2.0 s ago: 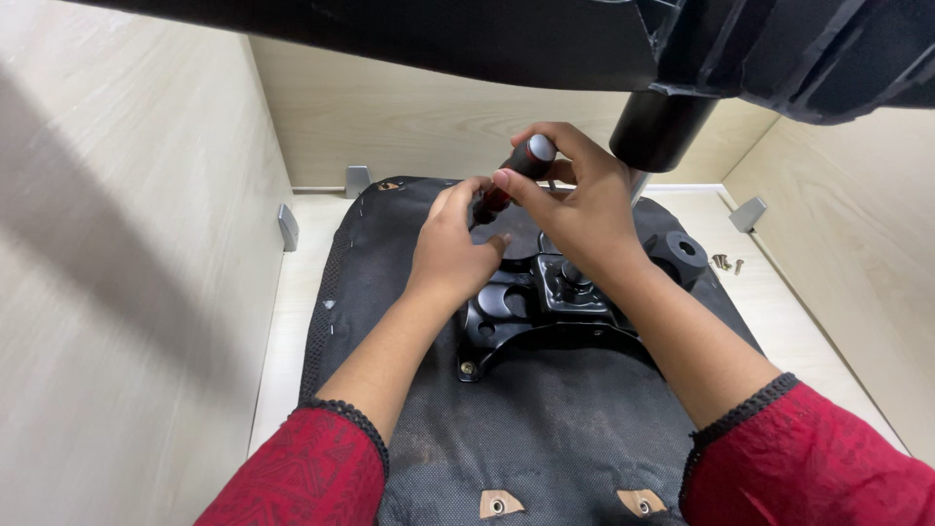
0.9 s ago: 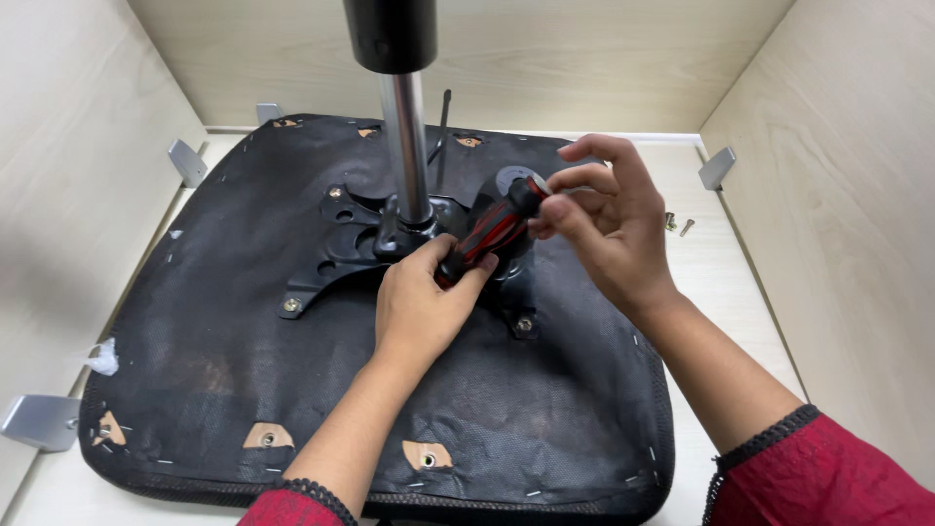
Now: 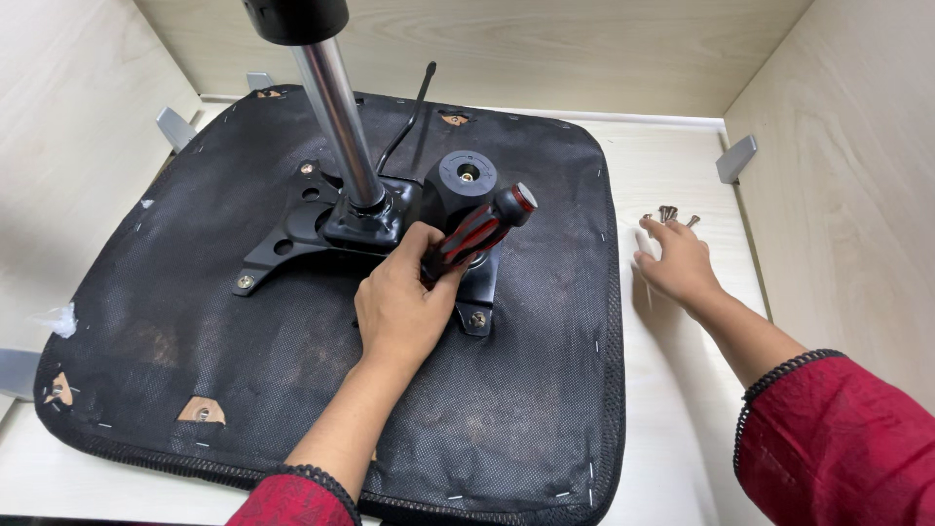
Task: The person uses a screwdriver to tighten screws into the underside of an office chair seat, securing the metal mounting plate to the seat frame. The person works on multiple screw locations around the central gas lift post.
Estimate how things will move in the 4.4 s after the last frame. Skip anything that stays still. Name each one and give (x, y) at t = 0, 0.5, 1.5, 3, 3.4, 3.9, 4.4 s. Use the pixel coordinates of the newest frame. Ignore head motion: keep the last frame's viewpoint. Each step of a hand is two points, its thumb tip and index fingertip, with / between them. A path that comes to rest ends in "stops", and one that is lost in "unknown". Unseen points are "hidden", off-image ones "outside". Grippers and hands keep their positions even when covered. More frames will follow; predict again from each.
red and black screwdriver: (441, 260) (427, 265) (356, 331) (291, 330) (284, 333) stops
metal screw: (647, 221) (638, 256) (636, 343) (368, 359) (342, 379) (351, 385) (354, 436)
left hand: (467, 258)/(440, 252) (461, 261)/(433, 258) (375, 346)/(364, 317) (306, 351)/(297, 319) (301, 352)/(295, 314) (298, 358)/(294, 325) (301, 359)/(296, 326)
right hand: (638, 255)/(645, 221) (641, 274)/(640, 269) (636, 360)/(632, 330) (383, 358)/(387, 327) (358, 379)/(356, 348) (367, 385)/(364, 356) (369, 435)/(361, 419)

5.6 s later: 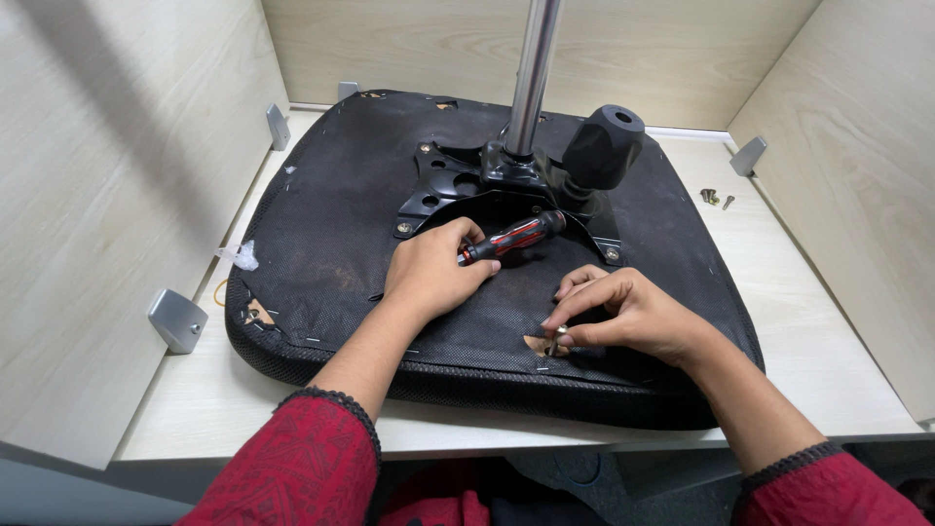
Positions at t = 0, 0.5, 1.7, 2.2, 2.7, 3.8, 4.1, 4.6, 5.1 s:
red and black screwdriver: (473, 254) (474, 255) (475, 252) (475, 253) (495, 237) (658, 185) (653, 193) (636, 210) (630, 213)
left hand: (494, 268)/(476, 248) (495, 268)/(478, 248) (495, 266)/(476, 246) (494, 267)/(475, 246) (515, 256)/(500, 237) (541, 358)/(560, 299) (559, 350)/(555, 323) stops
right hand: (569, 348)/(551, 326) (567, 356)/(549, 334) (575, 301)/(550, 299) (560, 336)/(548, 325) (576, 279)/(561, 265) (747, 66)/(701, 66) (735, 75)/(692, 73) (711, 103)/(668, 93) (698, 114)/(655, 85)

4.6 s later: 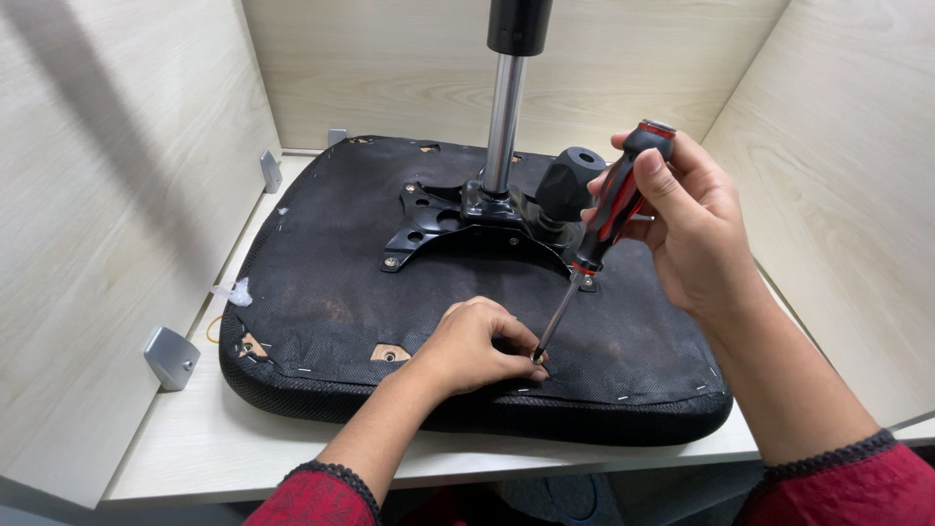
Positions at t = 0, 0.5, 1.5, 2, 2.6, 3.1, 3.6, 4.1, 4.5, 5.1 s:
red and black screwdriver: (596, 243) (588, 245) (565, 248) (567, 246) (576, 250) (575, 249) (578, 249) (563, 258) (571, 252) (578, 252)
left hand: (540, 376)/(533, 356) (541, 374)/(534, 354) (616, 253)/(571, 198) (611, 247)/(571, 201) (607, 251)/(601, 203) (602, 253)/(588, 216) (607, 256)/(597, 204) (591, 262)/(590, 195) (585, 264)/(578, 186) (602, 257)/(592, 207)
right hand: (647, 152)/(617, 144) (633, 161)/(602, 138) (575, 201)/(571, 118) (607, 179)/(576, 136) (618, 192)/(582, 150) (630, 182)/(597, 125) (623, 183)/(599, 137) (610, 203)/(578, 144) (625, 211)/(596, 133) (601, 209)/(585, 144)

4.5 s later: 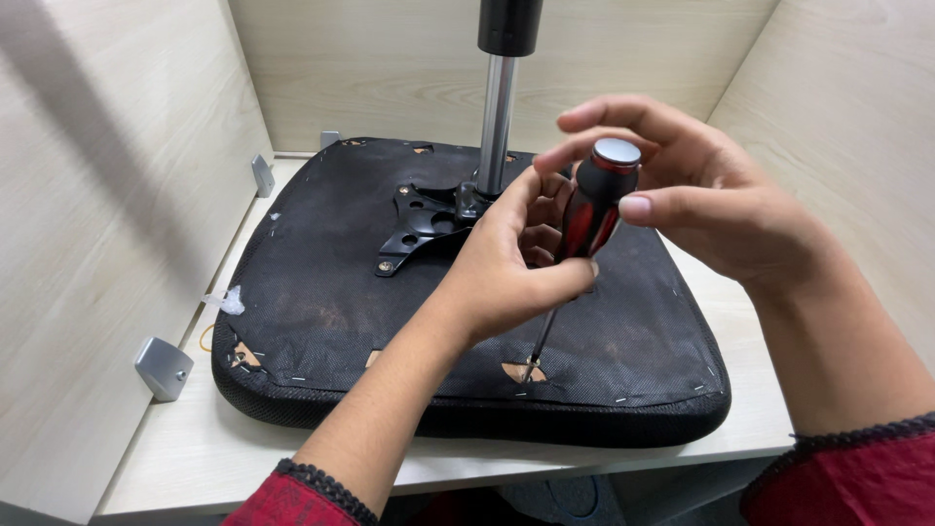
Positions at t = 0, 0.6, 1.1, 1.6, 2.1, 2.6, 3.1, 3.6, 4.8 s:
left hand: (587, 270)/(579, 189) (605, 264)/(593, 211) (611, 271)/(609, 218) (608, 264)/(596, 221) (605, 267)/(599, 215) (614, 255)/(589, 181) (600, 259)/(569, 215) (604, 271)/(591, 235) (593, 269)/(575, 222)
right hand: (631, 218)/(599, 135) (604, 214)/(587, 146) (646, 211)/(588, 161) (638, 209)/(597, 151) (632, 218)/(589, 161) (615, 210)/(576, 154) (613, 216)/(582, 154) (581, 234)/(577, 149) (607, 230)/(562, 148)

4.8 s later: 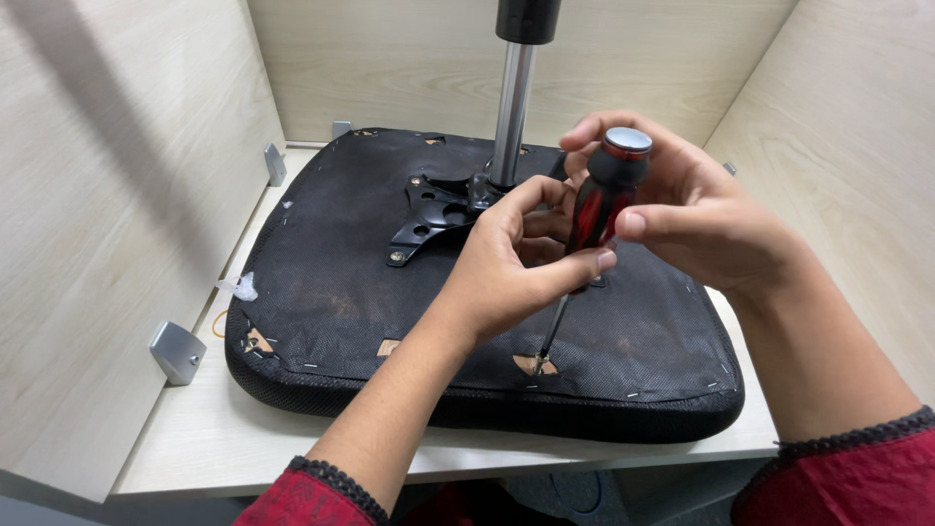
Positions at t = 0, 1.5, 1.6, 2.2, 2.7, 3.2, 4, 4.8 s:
left hand: (604, 262)/(585, 216) (616, 262)/(589, 216) (615, 258)/(595, 213) (617, 262)/(596, 220) (588, 243)/(595, 199) (596, 237)/(604, 205) (574, 211)/(600, 193) (601, 242)/(601, 213)
right hand: (620, 222)/(574, 140) (598, 213)/(589, 165) (609, 213)/(583, 157) (591, 219)/(591, 156) (610, 204)/(577, 162) (639, 205)/(577, 167) (618, 206)/(581, 155) (626, 199)/(572, 159)

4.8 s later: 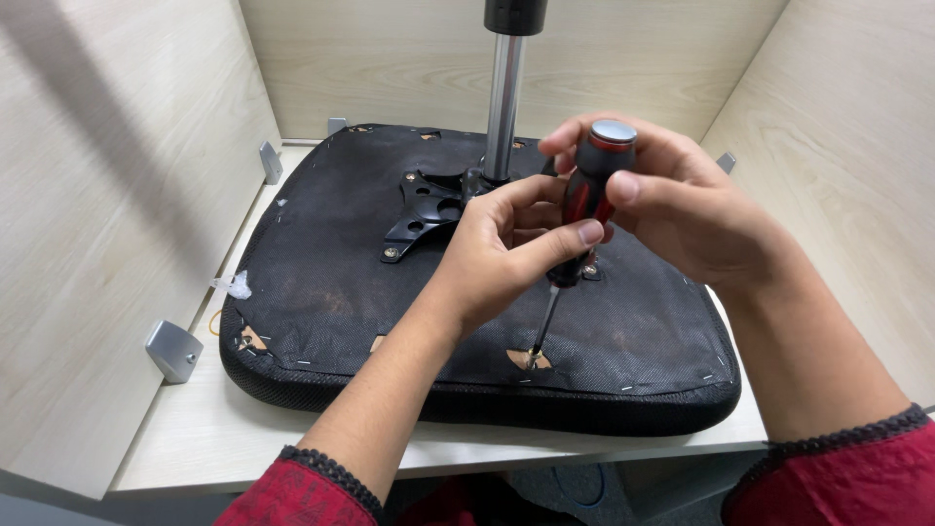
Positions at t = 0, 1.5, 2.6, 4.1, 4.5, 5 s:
left hand: (596, 233)/(596, 204) (589, 242)/(587, 212) (599, 249)/(593, 226) (601, 253)/(587, 213) (585, 238)/(594, 213) (592, 243)/(591, 214)
right hand: (620, 188)/(567, 149) (586, 235)/(588, 174) (625, 208)/(561, 166) (598, 213)/(556, 145) (614, 201)/(578, 159) (603, 217)/(572, 160)

